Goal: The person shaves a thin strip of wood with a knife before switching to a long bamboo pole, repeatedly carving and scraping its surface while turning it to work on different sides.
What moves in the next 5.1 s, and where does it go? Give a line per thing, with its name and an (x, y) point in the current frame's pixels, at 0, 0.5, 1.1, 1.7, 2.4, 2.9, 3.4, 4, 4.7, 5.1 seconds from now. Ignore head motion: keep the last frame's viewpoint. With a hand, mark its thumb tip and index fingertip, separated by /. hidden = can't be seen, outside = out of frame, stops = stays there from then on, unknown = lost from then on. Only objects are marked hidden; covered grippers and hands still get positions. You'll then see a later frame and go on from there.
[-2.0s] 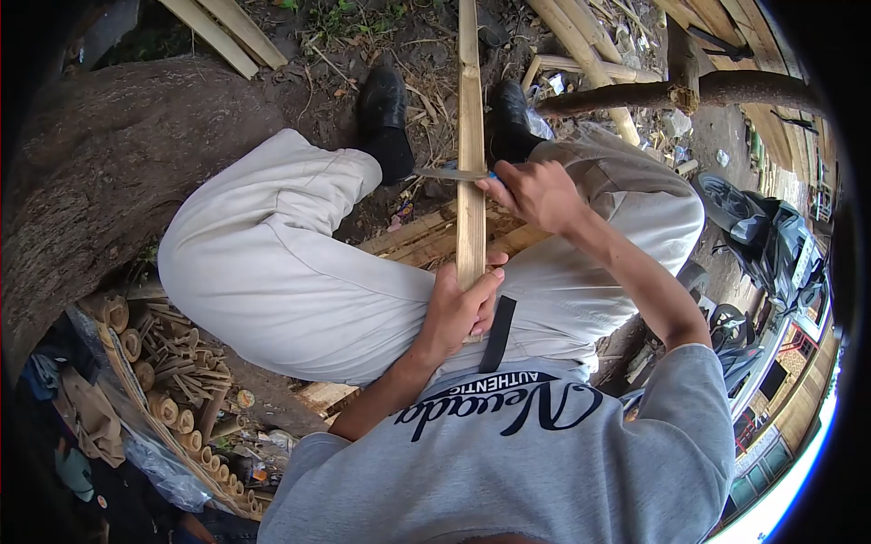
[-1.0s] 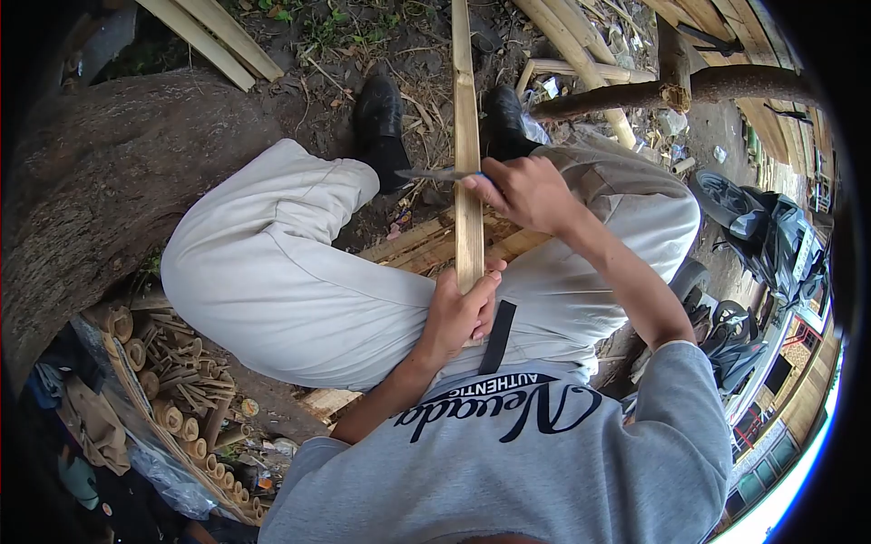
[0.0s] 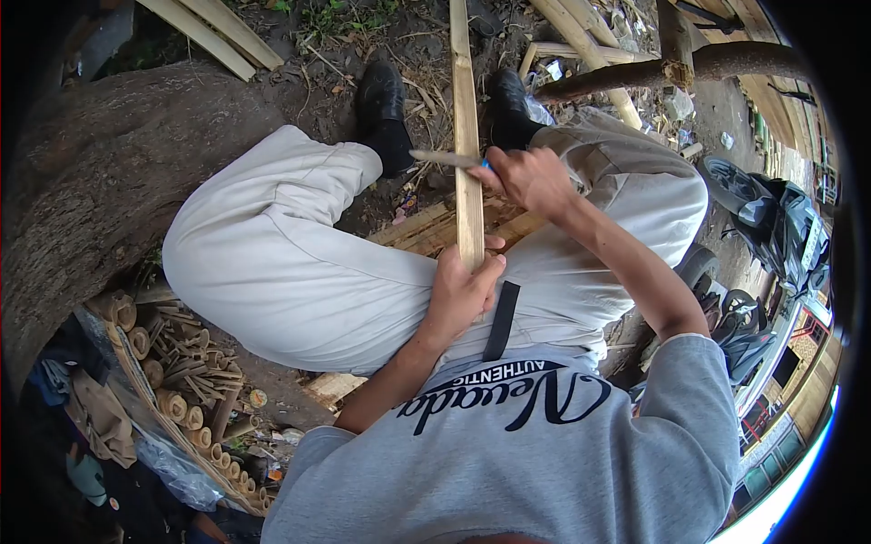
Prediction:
long split bamboo strip: (467, 143) (469, 140) (467, 147) (471, 145) (475, 153) (478, 158) (473, 155) (463, 159) (450, 134) (471, 143)
knife with blue handle: (475, 163) (482, 189) (469, 168) (494, 56) (501, 81) (508, 105) outside (513, 146) (536, 125) (512, 143)
left hand: (503, 260)/(501, 248) (503, 257)/(503, 246) (501, 256)/(501, 249) (506, 256)/(504, 244) (502, 243)/(507, 251) (459, 227)/(509, 244) (455, 238)/(502, 254) (438, 268)/(490, 281) (493, 255)/(457, 241) (516, 232)/(485, 216)
right hand: (478, 169)/(504, 164) (486, 198)/(511, 193) (471, 177)/(490, 161) (501, 67)/(512, 79) (500, 13)/(516, 28) (518, 111)/(537, 120) outside/(509, 4) (527, 150)/(536, 175) (550, 130)/(547, 154) (524, 146)/(528, 169)

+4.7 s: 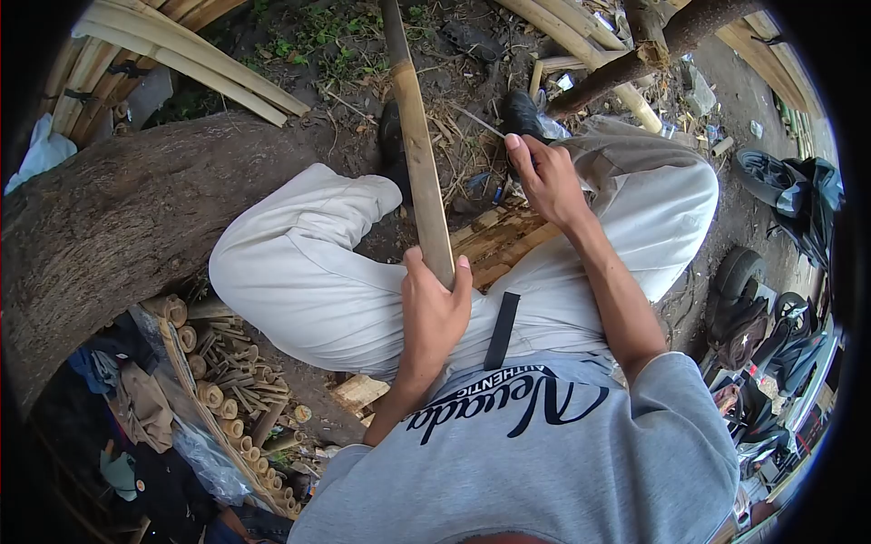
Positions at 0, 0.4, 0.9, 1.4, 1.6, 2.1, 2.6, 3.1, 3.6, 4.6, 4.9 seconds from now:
long split bamboo strip: (419, 156) (442, 162) (437, 161) (425, 157) (434, 162) (433, 155) (433, 162) (432, 161) (435, 164) (438, 156) (438, 154)
knife with blue handle: (502, 136) (485, 157) (483, 218) (454, 164) (475, 231) (460, 190) (468, 220) (467, 214) (479, 138) (462, 212) (464, 208)
left hand: (467, 256)/(438, 248) (489, 235)/(466, 225) (495, 244)/(482, 224) (478, 241)/(465, 223) (487, 243)/(471, 228) (480, 236)/(465, 217) (478, 242)/(466, 225) (478, 241)/(464, 223) (482, 242)/(469, 229) (480, 231)/(480, 243) (476, 228)/(483, 244)
right hand: (511, 138)/(523, 162) (492, 157)/(508, 178) (486, 222)/(513, 215) (456, 169)/(482, 173) (473, 237)/(503, 232) (460, 199)/(481, 188) (470, 224)/(496, 210) (473, 216)/(496, 212) (475, 149)/(505, 147) (456, 218)/(501, 210) (457, 217)/(500, 206)

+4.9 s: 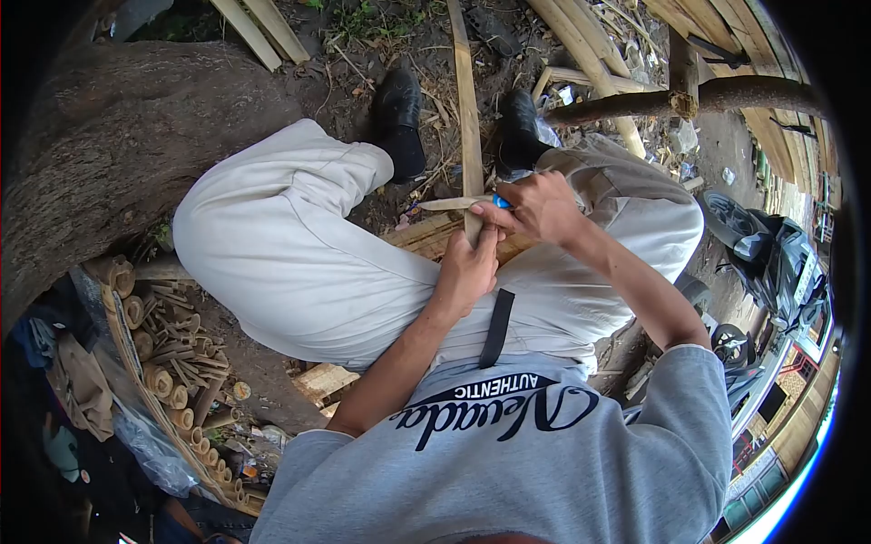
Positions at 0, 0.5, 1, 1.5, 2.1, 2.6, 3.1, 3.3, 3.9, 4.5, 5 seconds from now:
knife with blue handle: (485, 201) (486, 147) (478, 202) (478, 183) (473, 173) (467, 159) (489, 99) (474, 145) (481, 113) (476, 87) (488, 96)
right hand: (480, 209)/(519, 206) (479, 157)/(514, 165) (472, 210)/(511, 205) (476, 192)/(515, 190) (476, 174)/(499, 176) (466, 169)/(503, 163) (478, 105)/(509, 121) (477, 145)/(494, 152) (481, 122)/(482, 121) (465, 92)/(487, 99) (491, 106)/(478, 93)

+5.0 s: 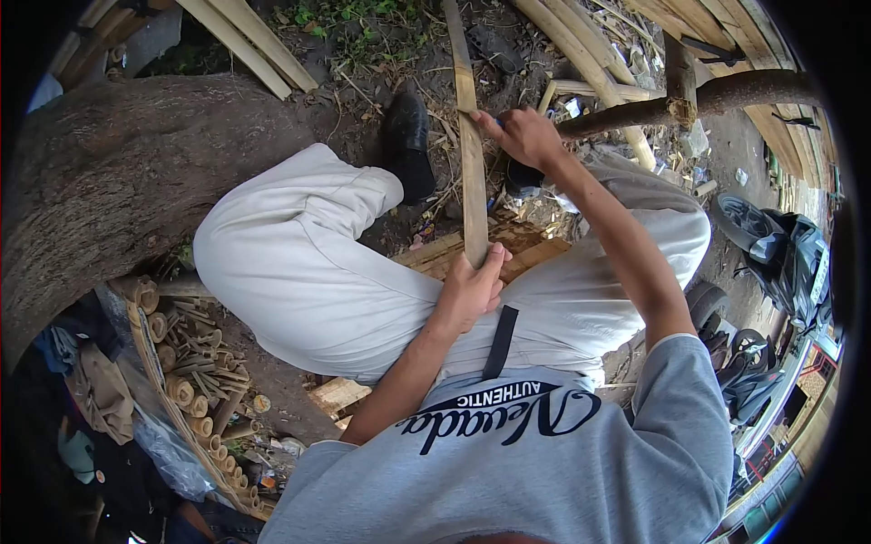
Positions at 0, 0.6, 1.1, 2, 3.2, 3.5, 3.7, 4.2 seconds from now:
knife with blue handle: (487, 118) (473, 204) (483, 218) (494, 190) (488, 177) (484, 235) (486, 249) (482, 219)
left hand: (501, 247)/(507, 261) (501, 245)/(506, 260) (503, 245)/(509, 259) (502, 246)/(506, 258) (496, 245)/(501, 259) (497, 251)/(501, 265) (497, 257)/(494, 273) (499, 247)/(502, 260)
right hand: (490, 129)/(477, 116) (473, 212)/(505, 198) (483, 228)/(522, 222) (483, 194)/(519, 206) (480, 186)/(516, 192) (485, 244)/(492, 235) (487, 260)/(516, 255) (487, 220)/(483, 218)

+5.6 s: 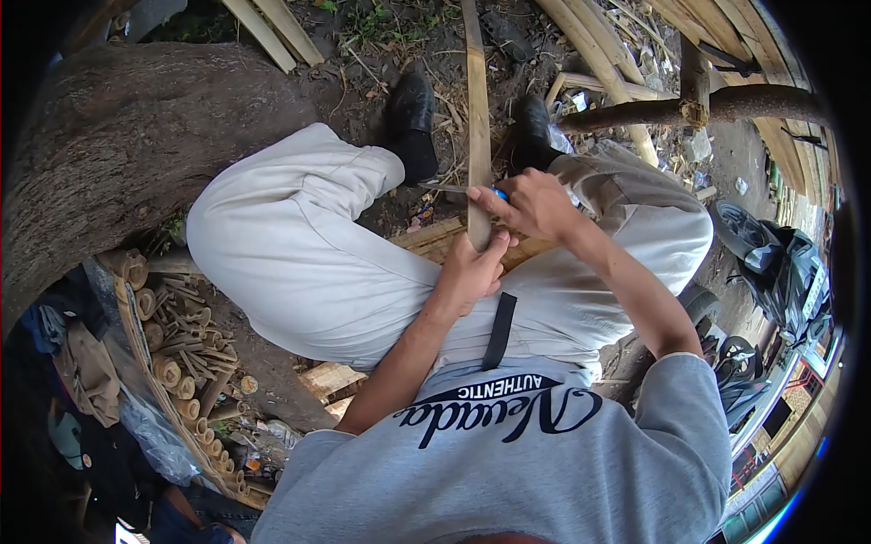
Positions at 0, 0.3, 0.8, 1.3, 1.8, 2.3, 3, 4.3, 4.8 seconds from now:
knife with blue handle: (485, 192) (488, 229) (486, 214) (485, 231) (490, 229) (492, 208) (486, 185) (494, 141) (512, 216)
left hand: (507, 234)/(511, 246) (504, 243)/(504, 255) (509, 235)/(509, 249) (501, 241)/(496, 257) (508, 235)/(507, 252) (510, 232)/(513, 244) (509, 232)/(514, 244) (510, 236)/(516, 249) (510, 237)/(522, 251)
right hand: (490, 204)/(479, 194) (484, 238)/(523, 235) (493, 224)/(482, 209) (483, 243)/(522, 231) (487, 240)/(523, 227) (489, 221)/(524, 215) (493, 186)/(488, 189) (485, 147)/(506, 148) (507, 219)/(529, 233)

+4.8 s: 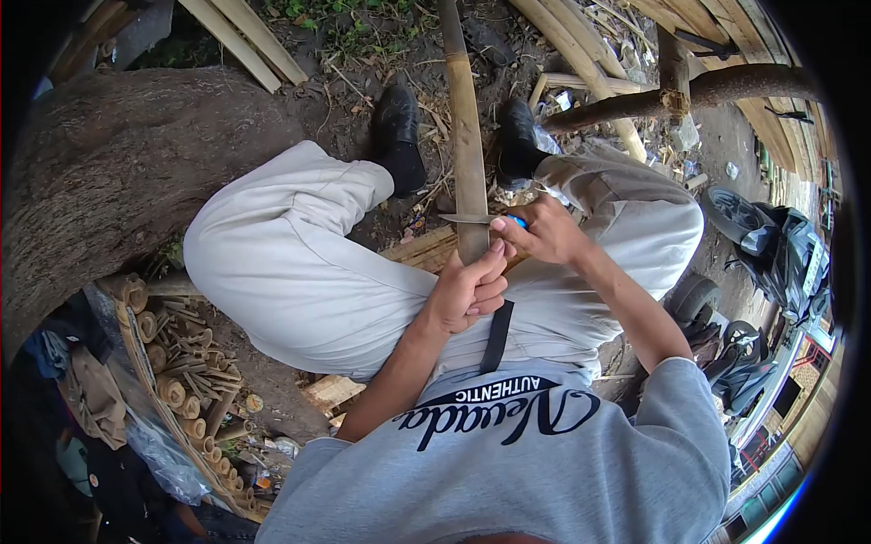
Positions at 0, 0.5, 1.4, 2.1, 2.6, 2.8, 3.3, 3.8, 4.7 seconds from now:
long split bamboo strip: (468, 152) (462, 155) (458, 157) (455, 142) (443, 123) (439, 115) (444, 109) (437, 116) (445, 103)
knife with blue handle: (499, 220) (489, 217) (471, 127) (485, 97) (468, 160) (465, 156) (468, 129) (471, 137) (473, 49)
left hand: (497, 242)/(510, 255) (484, 243)/(497, 254) (479, 249)/(493, 259) (473, 248)/(482, 251) (462, 249)/(472, 252) (457, 247)/(465, 250) (467, 248)/(476, 251) (463, 246)/(472, 250) (472, 242)/(486, 252)
right hand: (494, 223)/(518, 236) (488, 225)/(510, 209) (471, 129)/(492, 146) (481, 99)/(495, 116) (463, 170)/(476, 152) (460, 165)/(474, 148) (459, 134)/(476, 136) (465, 137)/(481, 149) (476, 44)/(480, 68)

